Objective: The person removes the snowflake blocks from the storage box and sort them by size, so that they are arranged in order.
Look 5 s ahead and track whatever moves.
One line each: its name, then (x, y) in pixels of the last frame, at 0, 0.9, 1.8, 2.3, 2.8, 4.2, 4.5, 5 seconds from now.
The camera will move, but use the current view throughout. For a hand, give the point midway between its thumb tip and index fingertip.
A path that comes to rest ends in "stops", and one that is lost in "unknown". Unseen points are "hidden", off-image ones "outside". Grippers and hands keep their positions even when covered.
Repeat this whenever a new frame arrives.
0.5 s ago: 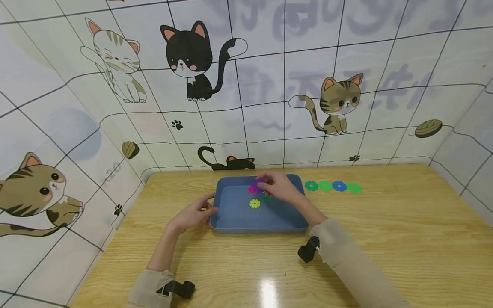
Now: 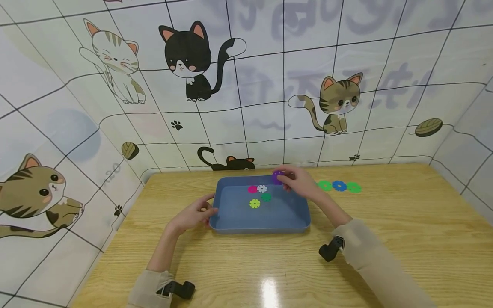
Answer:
purple snowflake block: (278, 177) (320, 176) (363, 180) (370, 185) stops
right hand: (278, 175) (324, 173) (367, 176) (378, 184) (377, 186) (334, 176) (314, 178) (287, 187)

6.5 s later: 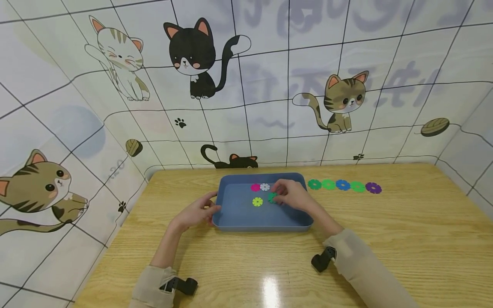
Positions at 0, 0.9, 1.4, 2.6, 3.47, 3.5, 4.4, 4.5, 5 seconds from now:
dark green snowflake block: (273, 198) (299, 184) (317, 182) (372, 177) (389, 188) (389, 188) (388, 189) (388, 189) hidden
right hand: (276, 197) (304, 185) (324, 181) (379, 176) (399, 189) (399, 189) (399, 186) (399, 185) (379, 178)

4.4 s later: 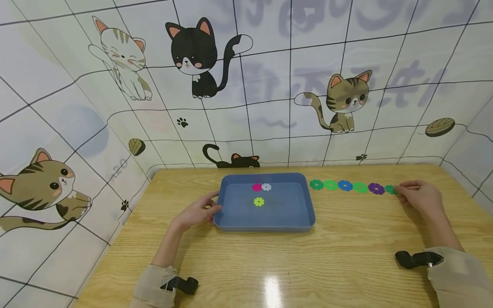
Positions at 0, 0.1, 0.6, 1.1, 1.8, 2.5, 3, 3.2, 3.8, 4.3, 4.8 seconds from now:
yellow snowflake block: (259, 202) (259, 202) (259, 202) (259, 202) (259, 202) (259, 202) (259, 202) (258, 202) (260, 207) (265, 203) (277, 196)
right hand: (403, 187) (402, 185) (382, 178) (359, 175) (318, 183) (281, 198) (263, 200) (261, 201) (262, 207) (268, 202) (281, 197)

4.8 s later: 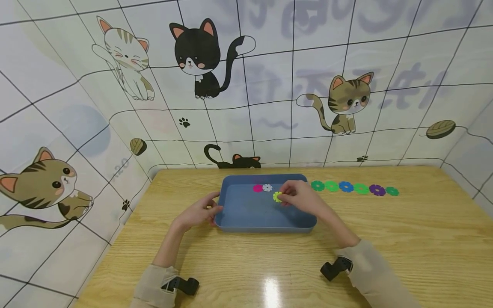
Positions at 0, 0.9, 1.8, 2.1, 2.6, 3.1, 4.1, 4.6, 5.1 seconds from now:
yellow snowflake block: (278, 197) (320, 186) (364, 185) (386, 183) (406, 187) (409, 191) (405, 191) stops
right hand: (283, 198) (326, 187) (371, 187) (392, 185) (416, 188) (421, 192) (417, 189) (405, 181) (369, 180)

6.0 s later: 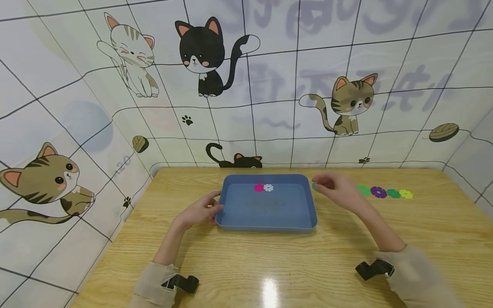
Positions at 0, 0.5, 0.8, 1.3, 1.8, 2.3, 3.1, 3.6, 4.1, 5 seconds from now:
white snowflake block: (268, 187) (268, 187) (268, 187) (268, 187) (274, 194) (277, 198) (279, 190) (301, 182) (336, 181) (395, 187)
right hand: (317, 185) (290, 187) (281, 187) (273, 187) (274, 193) (277, 198) (281, 189) (304, 180) (339, 180) (401, 186)

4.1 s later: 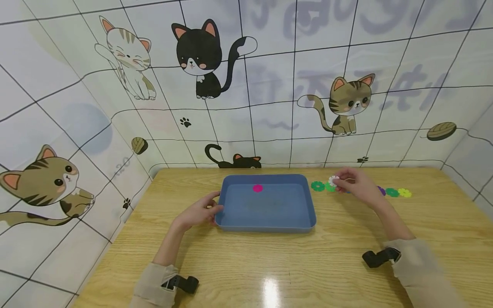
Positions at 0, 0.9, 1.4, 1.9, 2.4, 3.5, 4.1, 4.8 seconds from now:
white snowflake block: (334, 181) (393, 186) (416, 191) (418, 192) (416, 193) hidden (415, 194) (415, 194)
right hand: (337, 180) (400, 185) (425, 189) (430, 192) (429, 192) (402, 182) (359, 176) (318, 179)

